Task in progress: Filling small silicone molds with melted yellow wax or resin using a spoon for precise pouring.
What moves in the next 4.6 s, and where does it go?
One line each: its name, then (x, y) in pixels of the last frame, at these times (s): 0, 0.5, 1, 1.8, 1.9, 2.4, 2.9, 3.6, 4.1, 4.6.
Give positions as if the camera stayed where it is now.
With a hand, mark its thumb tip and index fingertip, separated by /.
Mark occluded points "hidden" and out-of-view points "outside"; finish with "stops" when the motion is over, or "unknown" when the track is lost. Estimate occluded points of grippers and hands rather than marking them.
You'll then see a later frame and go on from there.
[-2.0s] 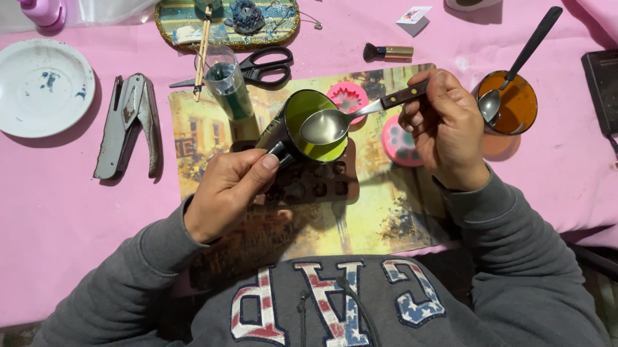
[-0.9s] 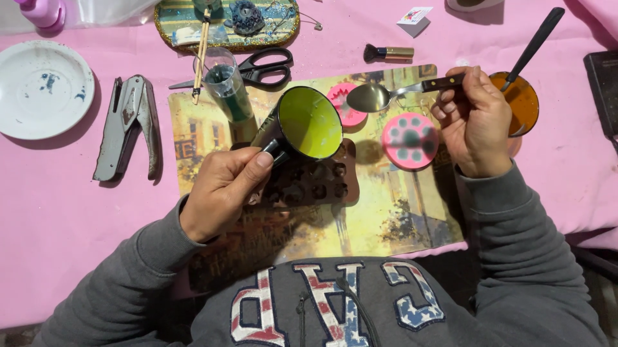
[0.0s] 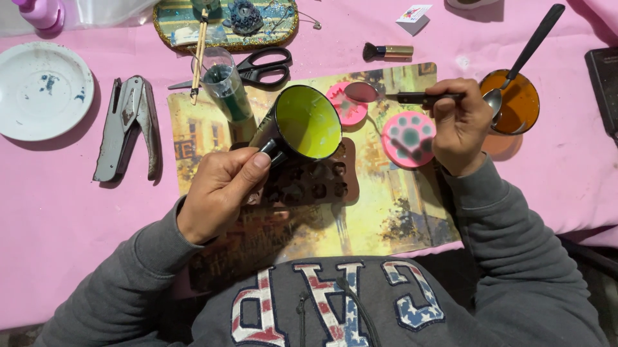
metal spoon with riveted wooden handle: (401, 96) (422, 84) (356, 118) (355, 117) (356, 117) (362, 114) (403, 95) (405, 88) (406, 90) (420, 86)
left hand: (263, 152)/(257, 195) (266, 160)/(256, 194) (271, 154)/(258, 197) (271, 156)/(260, 198) (270, 156)/(259, 198) (269, 156)/(257, 199) (268, 165)/(257, 197) (263, 154)/(257, 196) (264, 162)/(256, 195) (267, 162)/(256, 195)
right hand: (442, 102)/(429, 93) (506, 64)/(477, 69) (412, 95)/(391, 95) (422, 78)/(398, 88) (426, 77)/(402, 86) (435, 75)/(410, 83) (473, 76)/(452, 75) (471, 68)/(449, 72) (453, 86)/(445, 82) (505, 70)/(477, 72)

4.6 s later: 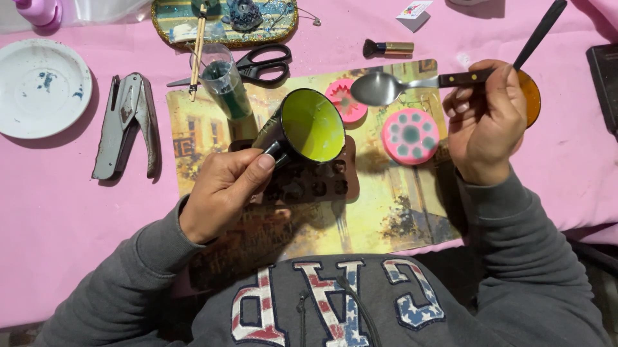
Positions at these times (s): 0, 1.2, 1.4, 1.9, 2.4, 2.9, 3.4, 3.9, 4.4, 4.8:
metal spoon with riveted wooden handle: (423, 83) (353, 118) (356, 116) (362, 114) (386, 99) (408, 88) (407, 86) (405, 92) (424, 86) (355, 129)
right hand: (509, 66)/(481, 68) (421, 77)/(396, 88) (429, 76)/(402, 85) (437, 73)/(412, 81) (465, 66)/(438, 73) (473, 70)/(455, 73) (475, 64)/(452, 70) (454, 95)/(437, 86) (515, 65)/(483, 66) (411, 107)/(392, 107)

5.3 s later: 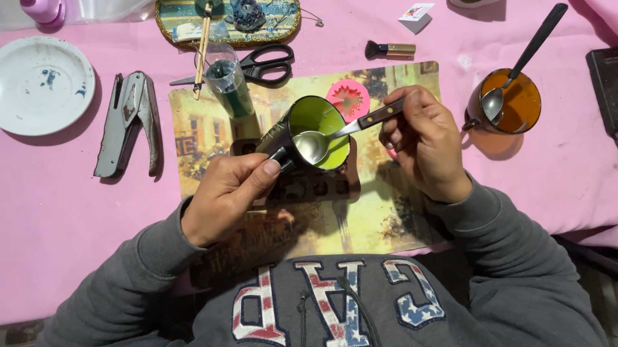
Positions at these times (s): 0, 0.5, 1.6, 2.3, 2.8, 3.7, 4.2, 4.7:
metal spoon with riveted wooden handle: (353, 127) (368, 113) (406, 84) (403, 84) (404, 84) (401, 88) (406, 83) (403, 83)
right hand: (417, 89)/(392, 98) (443, 77)/(417, 84) (467, 69)/(453, 72) (467, 65)/(448, 69) (467, 66)/(450, 68) (459, 67)/(446, 72) (470, 62)/(453, 67) (466, 62)/(450, 67)

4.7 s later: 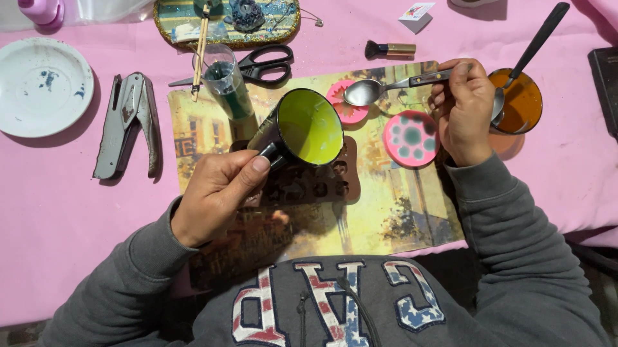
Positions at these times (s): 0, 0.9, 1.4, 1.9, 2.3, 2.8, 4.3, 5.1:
metal spoon with riveted wooden handle: (401, 84) (412, 87) (422, 78) (355, 131) (353, 130) (372, 115) (405, 79) (408, 82)
right hand: (462, 62)/(447, 67) (464, 86)/(454, 78) (499, 60)/(472, 64) (406, 111)/(389, 111) (420, 95)/(395, 102) (450, 79)/(421, 85) (469, 63)/(451, 67) (464, 73)/(451, 72)

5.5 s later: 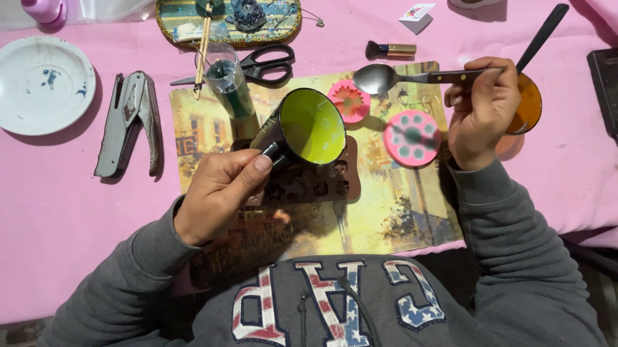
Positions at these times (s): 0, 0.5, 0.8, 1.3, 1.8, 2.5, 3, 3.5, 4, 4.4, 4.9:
metal spoon with riveted wooden handle: (425, 77) (380, 114) (356, 133) (360, 124) (372, 116) (405, 100) (417, 79) (408, 80) stops
right hand: (493, 68)/(474, 70) (450, 87)/(430, 89) (396, 110)/(377, 113) (428, 89)/(403, 96) (448, 81)/(421, 88) (480, 70)/(455, 74) (489, 60)/(465, 67) (470, 65)/(453, 68) (468, 65)/(452, 69) (469, 65)/(453, 67) (474, 62)/(455, 66)

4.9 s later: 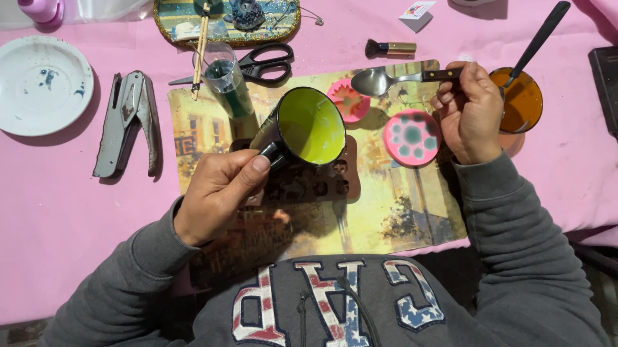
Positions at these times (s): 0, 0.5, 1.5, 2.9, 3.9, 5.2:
black mug with green interior: (302, 129) (308, 131) (292, 157) (263, 192) (287, 171) (342, 169)
metal spoon with riveted wooden handle: (409, 78) (421, 87) (366, 81) hidden (337, 145) (367, 155)
left hand: (263, 164)/(252, 196) (270, 163)/(260, 194) (242, 194)/(239, 223) (220, 236)/(219, 261) (244, 214)/(249, 235) (292, 184)/(286, 213)
right hand: (475, 63)/(455, 66) (496, 65)/(474, 68) (448, 33)/(415, 44) unknown

